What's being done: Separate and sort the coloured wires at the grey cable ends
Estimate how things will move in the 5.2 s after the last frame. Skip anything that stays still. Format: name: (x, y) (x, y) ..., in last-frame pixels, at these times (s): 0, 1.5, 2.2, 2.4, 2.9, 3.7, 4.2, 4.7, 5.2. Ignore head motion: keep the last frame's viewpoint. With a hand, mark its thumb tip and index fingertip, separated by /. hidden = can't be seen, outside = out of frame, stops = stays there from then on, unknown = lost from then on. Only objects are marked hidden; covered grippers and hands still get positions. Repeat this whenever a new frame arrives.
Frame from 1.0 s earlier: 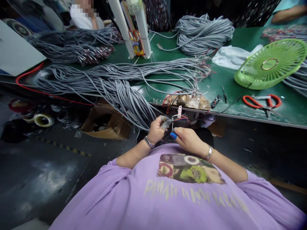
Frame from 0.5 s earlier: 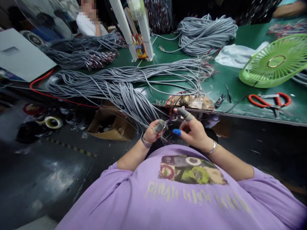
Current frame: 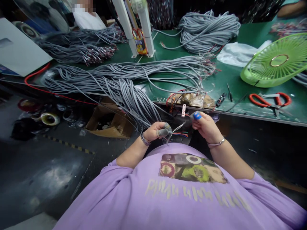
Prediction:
grey cable with coloured wire ends: (169, 133) (164, 119) (174, 117) (176, 117) (178, 120) (173, 126) (176, 128) (175, 119) (176, 116)
left hand: (169, 132)/(170, 134) (162, 120)/(163, 119) (175, 117)/(174, 119) (179, 117)/(176, 118) (182, 121)/(178, 122) (175, 128)/(174, 127) (179, 130)/(176, 130) (176, 120)/(174, 120) (178, 117)/(176, 117)
right hand: (195, 114)/(195, 119) (189, 112)/(192, 119) (184, 105)/(184, 113) (188, 102)/(186, 113) (187, 100)/(183, 110) (188, 107)/(184, 116) (179, 129)/(182, 128) (190, 104)/(185, 115) (189, 104)/(185, 112)

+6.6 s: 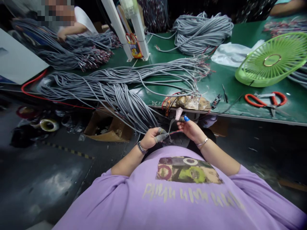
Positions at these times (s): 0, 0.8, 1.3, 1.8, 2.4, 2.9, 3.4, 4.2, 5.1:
grey cable with coloured wire ends: (166, 134) (170, 133) (171, 123) (173, 123) (173, 129) (168, 134) (172, 125) (173, 126) (164, 134)
left hand: (166, 137)/(165, 136) (169, 137)/(168, 140) (172, 124)/(170, 125) (176, 125)/(171, 127) (174, 131)/(172, 133) (169, 136)/(168, 136) (174, 128)/(174, 126) (175, 129)/(174, 128) (169, 137)/(170, 131)
right hand: (185, 117)/(180, 121) (186, 129)/(181, 128) (181, 106)/(178, 117) (181, 105)/(180, 114) (186, 106)/(179, 116) (186, 107)/(178, 118) (181, 109)/(181, 117) (182, 105)/(179, 114) (189, 110)/(187, 120)

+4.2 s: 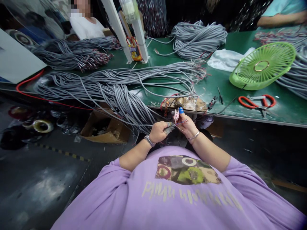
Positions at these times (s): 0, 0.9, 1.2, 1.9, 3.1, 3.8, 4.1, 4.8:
grey cable with coloured wire ends: (172, 126) (163, 134) hidden hidden hidden hidden hidden hidden
grey cable with coloured wire ends: hidden hidden hidden (167, 125) (162, 123) (159, 131) (160, 133) (165, 132)
left hand: (173, 129)/(172, 128) (167, 137)/(168, 131) (166, 108)/(170, 102) (168, 131)/(167, 132) (163, 123)/(159, 123) (158, 131)/(158, 134) (160, 136)/(161, 137) (165, 135)/(167, 135)
right hand: (180, 105)/(177, 114) (186, 111)/(185, 120) (183, 115)/(182, 119) (174, 124)/(175, 125) (168, 140)/(165, 138) (165, 137)/(162, 125) (166, 136)/(165, 135) (171, 130)/(172, 132)

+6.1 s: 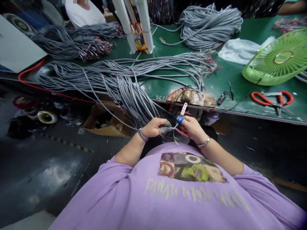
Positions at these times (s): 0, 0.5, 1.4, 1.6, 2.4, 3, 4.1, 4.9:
grey cable with coloured wire ends: (172, 128) (172, 127) (175, 119) (177, 116) (178, 119) (174, 133) (177, 118) (175, 127)
left hand: (172, 131)/(170, 131) (172, 130)/(171, 128) (175, 121)/(174, 120) (178, 118)/(176, 117) (182, 121)/(179, 121) (174, 135)/(173, 134) (180, 120)/(178, 119) (176, 131)/(175, 129)
right hand: (177, 119)/(183, 125) (185, 118)/(184, 127) (186, 109)/(183, 116) (184, 109)/(184, 114) (189, 99)/(183, 109) (193, 105)/(185, 113) (189, 101)/(181, 110) (191, 104)/(182, 114)

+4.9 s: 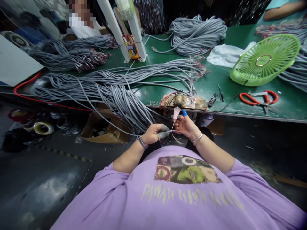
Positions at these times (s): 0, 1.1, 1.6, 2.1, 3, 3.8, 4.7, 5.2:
grey cable with coloured wire ends: (169, 132) (167, 125) (169, 121) (171, 122) (171, 128) (169, 128) (168, 132) (158, 119)
left hand: (170, 135)/(169, 134) (167, 129)/(166, 127) (167, 122)/(167, 120) (171, 122)/(169, 122) (170, 129)/(170, 127) (168, 130)/(168, 127) (167, 133)/(167, 131) (161, 119)/(162, 116)
right hand: (183, 108)/(176, 118) (196, 120)/(193, 122) (175, 113)/(178, 119) (178, 104)/(177, 113) (182, 107)/(180, 118) (181, 105)/(175, 114) (182, 105)/(176, 113) (190, 111)/(189, 117)

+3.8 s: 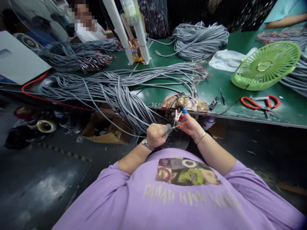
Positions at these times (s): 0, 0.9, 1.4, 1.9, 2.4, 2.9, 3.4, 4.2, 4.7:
grey cable with coloured wire ends: (170, 130) (169, 133) (159, 120) hidden hidden hidden hidden hidden hidden
grey cable with coloured wire ends: hidden hidden hidden (170, 89) (161, 107) (167, 132) (168, 130) stops
left hand: (169, 131)/(169, 128) (168, 134)/(168, 132) (163, 120)/(164, 117) (169, 92)/(168, 88) (169, 97)/(169, 93) (166, 133)/(164, 140) (168, 133)/(169, 137) (169, 131)/(166, 132) (170, 133)/(167, 132)
right hand: (182, 107)/(177, 116) (184, 107)/(178, 115) (192, 113)/(190, 119) (216, 98)/(213, 100) (210, 100)/(209, 102) (205, 107)/(204, 107) (179, 133)/(182, 123) (179, 134)/(182, 138) (173, 128)/(172, 127)

